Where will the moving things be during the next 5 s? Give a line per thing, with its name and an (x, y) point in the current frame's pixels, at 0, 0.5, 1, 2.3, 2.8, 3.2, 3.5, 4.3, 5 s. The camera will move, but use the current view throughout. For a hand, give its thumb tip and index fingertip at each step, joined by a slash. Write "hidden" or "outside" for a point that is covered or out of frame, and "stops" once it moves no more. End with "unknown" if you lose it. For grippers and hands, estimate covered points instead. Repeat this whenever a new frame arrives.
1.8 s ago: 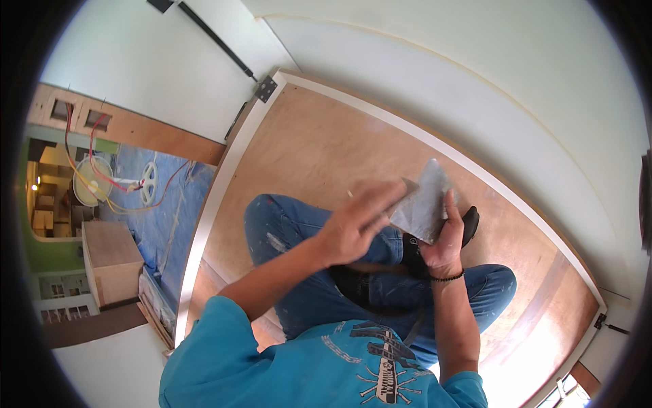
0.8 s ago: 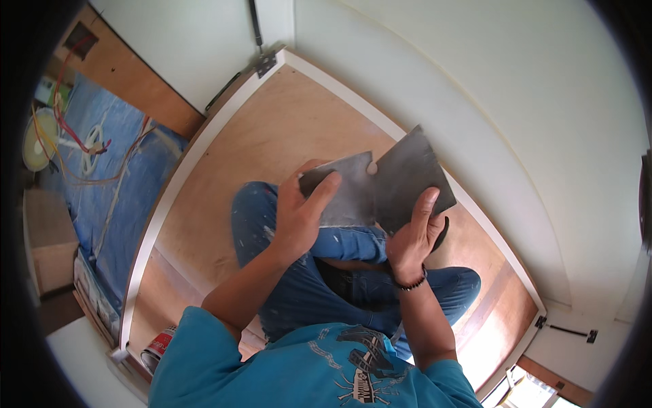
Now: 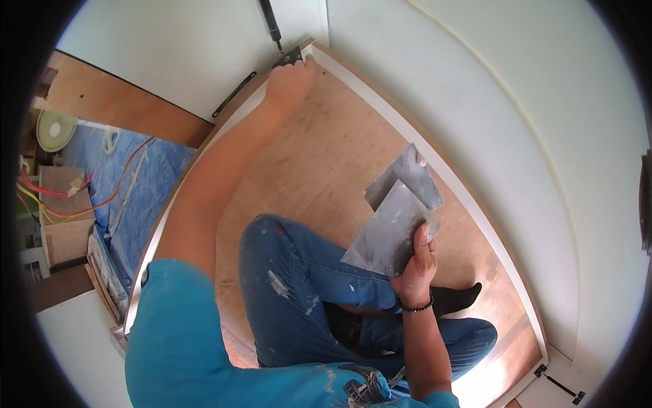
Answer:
small metal putty scraper: (407, 176) (422, 195) (352, 167) (303, 85) (307, 85) (309, 81) (307, 81) (349, 183) (325, 160)
large metal putty scraper: (390, 232) (404, 248) (351, 232) (398, 208) (396, 208) (396, 206) (394, 207) (403, 188) (418, 197)
left hand: (299, 77)/(303, 64) (279, 82)/(279, 76) (297, 186)/(314, 181) (303, 97)/(304, 79) (314, 94)/(309, 80) (313, 88)/(308, 74) (313, 85)/(308, 77) (326, 219)/(360, 202) (294, 150)/(306, 135)
right hand: (426, 225)/(409, 211) (433, 244)/(417, 233) (381, 215)/(358, 209) (412, 187)/(388, 181) (410, 186)/(385, 181) (409, 186)/(385, 181) (408, 186)/(383, 181) (432, 174)/(408, 161) (452, 208)/(443, 181)

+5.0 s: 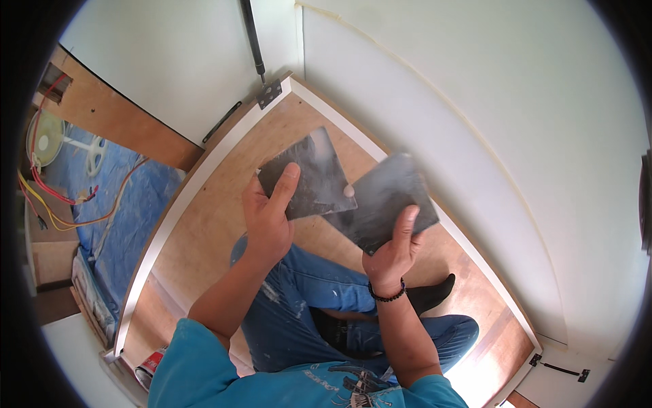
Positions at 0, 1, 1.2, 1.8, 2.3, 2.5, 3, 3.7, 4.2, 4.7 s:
small metal putty scraper: (309, 177) (297, 118) (297, 119) (297, 116) (299, 115) (293, 121) (275, 227) (261, 258) (303, 308) (199, 243)
large metal putty scraper: (385, 204) (373, 235) (373, 234) (373, 235) (373, 234) (373, 233) (367, 241) (432, 263) (408, 264) (384, 219)
left hand: (284, 170)/(293, 158) (281, 124)/(302, 110) (280, 125)/(300, 110) (281, 121)/(299, 107) (283, 119)/(300, 107) (276, 120)/(294, 109) (267, 256)/(269, 230) (268, 285)/(272, 257) (290, 302)/(299, 289) (188, 246)/(195, 229)
right hand: (413, 210)/(405, 190) (385, 217)/(370, 220) (384, 218)/(369, 218) (384, 218)/(369, 218) (385, 218)/(370, 218) (385, 218)/(371, 218) (399, 236)/(385, 217) (467, 268)/(463, 247) (449, 283)/(436, 252) (419, 205)/(399, 189)

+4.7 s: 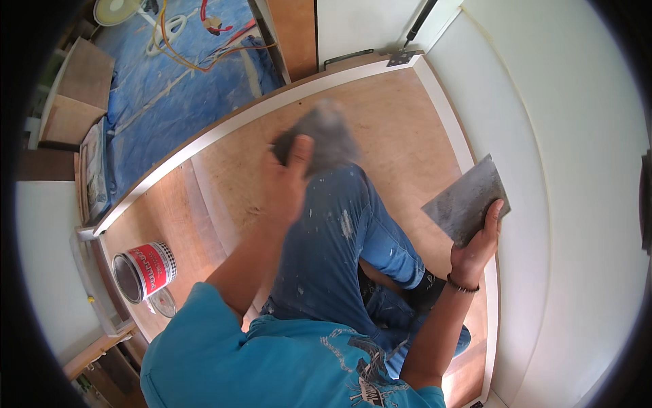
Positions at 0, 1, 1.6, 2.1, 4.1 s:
small metal putty scraper: (318, 140) (297, 124) (300, 126) (292, 119) (196, 186)
large metal putty scraper: (469, 202) (438, 223) (437, 225) (439, 222) (468, 216)
left hand: (309, 136)/(315, 125) (295, 133)/(299, 114) (297, 134)/(304, 116) (298, 127)/(303, 109) (201, 193)/(202, 179)
right hand: (503, 202)/(486, 185) (448, 216)/(446, 201) (449, 217)/(445, 202) (451, 215)/(446, 200) (490, 215)/(484, 203)

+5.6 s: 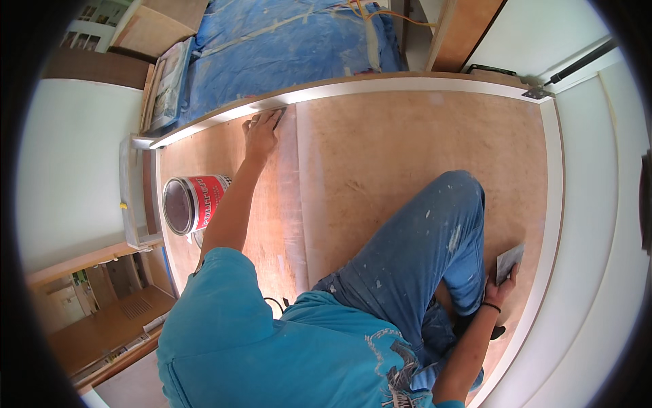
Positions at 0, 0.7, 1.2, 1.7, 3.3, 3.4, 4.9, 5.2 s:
small metal putty scraper: (268, 119) (371, 147) (499, 357) (505, 372) (472, 389) (472, 388) (469, 386) (474, 386)
large metal putty scraper: (508, 263) (516, 283) (497, 369) (499, 398) outside stops
left hand: (269, 129)/(279, 112) (364, 161)/(356, 114) (480, 356)/(492, 368) (522, 367)/(529, 358) (466, 390)/(474, 391) stops
right hand: (517, 264)/(510, 257) (527, 295)/(526, 278) (507, 372)/(511, 362) outside/(502, 401) outside stops

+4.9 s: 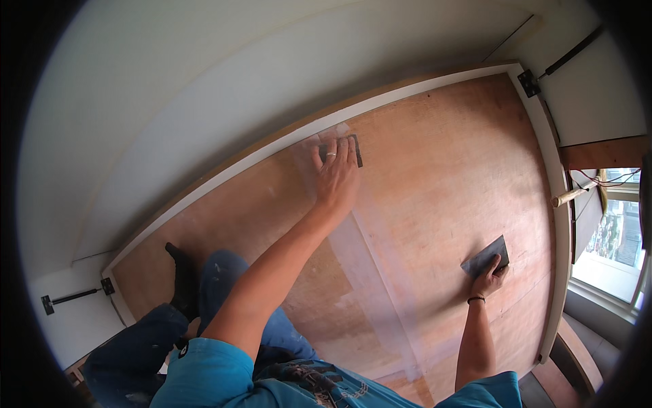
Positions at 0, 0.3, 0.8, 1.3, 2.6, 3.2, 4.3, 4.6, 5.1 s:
small metal putty scraper: (341, 152) (334, 143) (341, 154) (333, 142) (317, 171) (100, 278) (136, 349) (112, 327) (143, 335)
large metal putty scraper: (486, 257) (486, 258) (487, 257) (484, 255) (488, 251) (513, 221) (129, 316) (130, 334) (134, 332)
left hand: (346, 162)/(347, 138) (342, 153)/(342, 129) (343, 171)/(351, 141) (342, 152)/(343, 127) (315, 183)/(322, 152) (93, 289)/(90, 269) (133, 348)/(128, 335) (104, 327)/(103, 317) (123, 320)/(128, 318)
right hand: (499, 256)/(501, 258) (499, 257)/(505, 259) (500, 255)/(501, 258) (498, 254)/(504, 258) (501, 250)/(504, 253) (511, 229)/(520, 216) (115, 314)/(123, 295) (116, 327)/(119, 314) (119, 324)/(123, 310)

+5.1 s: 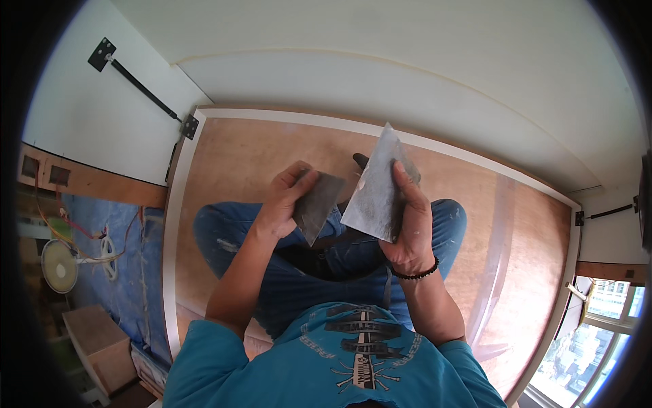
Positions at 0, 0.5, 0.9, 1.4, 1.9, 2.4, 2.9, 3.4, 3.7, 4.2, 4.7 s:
small metal putty scraper: (318, 204) (323, 198) (369, 202) (364, 200) (349, 159) (370, 207) (376, 194) (293, 141) (284, 149) (322, 151) (277, 137)
large metal putty scraper: (379, 189) (424, 167) (441, 162) (420, 170) (393, 207) (427, 157) (397, 162) (374, 186) (330, 210) (316, 203) (362, 175)
left hand: (305, 167)/(310, 171) (299, 193)/(294, 176) (367, 230)/(380, 207) (375, 228)/(385, 206) (362, 192)/(370, 161) (375, 236)/(388, 218) (380, 224)/(392, 200) (295, 161)/(272, 124) (276, 151)/(300, 129) (299, 161)/(339, 154) (253, 148)/(252, 140)
right hand: (395, 167)/(382, 160) (469, 175)/(447, 149) (492, 184)/(485, 143) (464, 193)/(432, 157) (393, 197)/(375, 167) (489, 181)/(446, 134) (428, 191)/(392, 173) (399, 202)/(395, 161) (336, 243)/(326, 217) (310, 232)/(285, 208) (361, 202)/(345, 170)

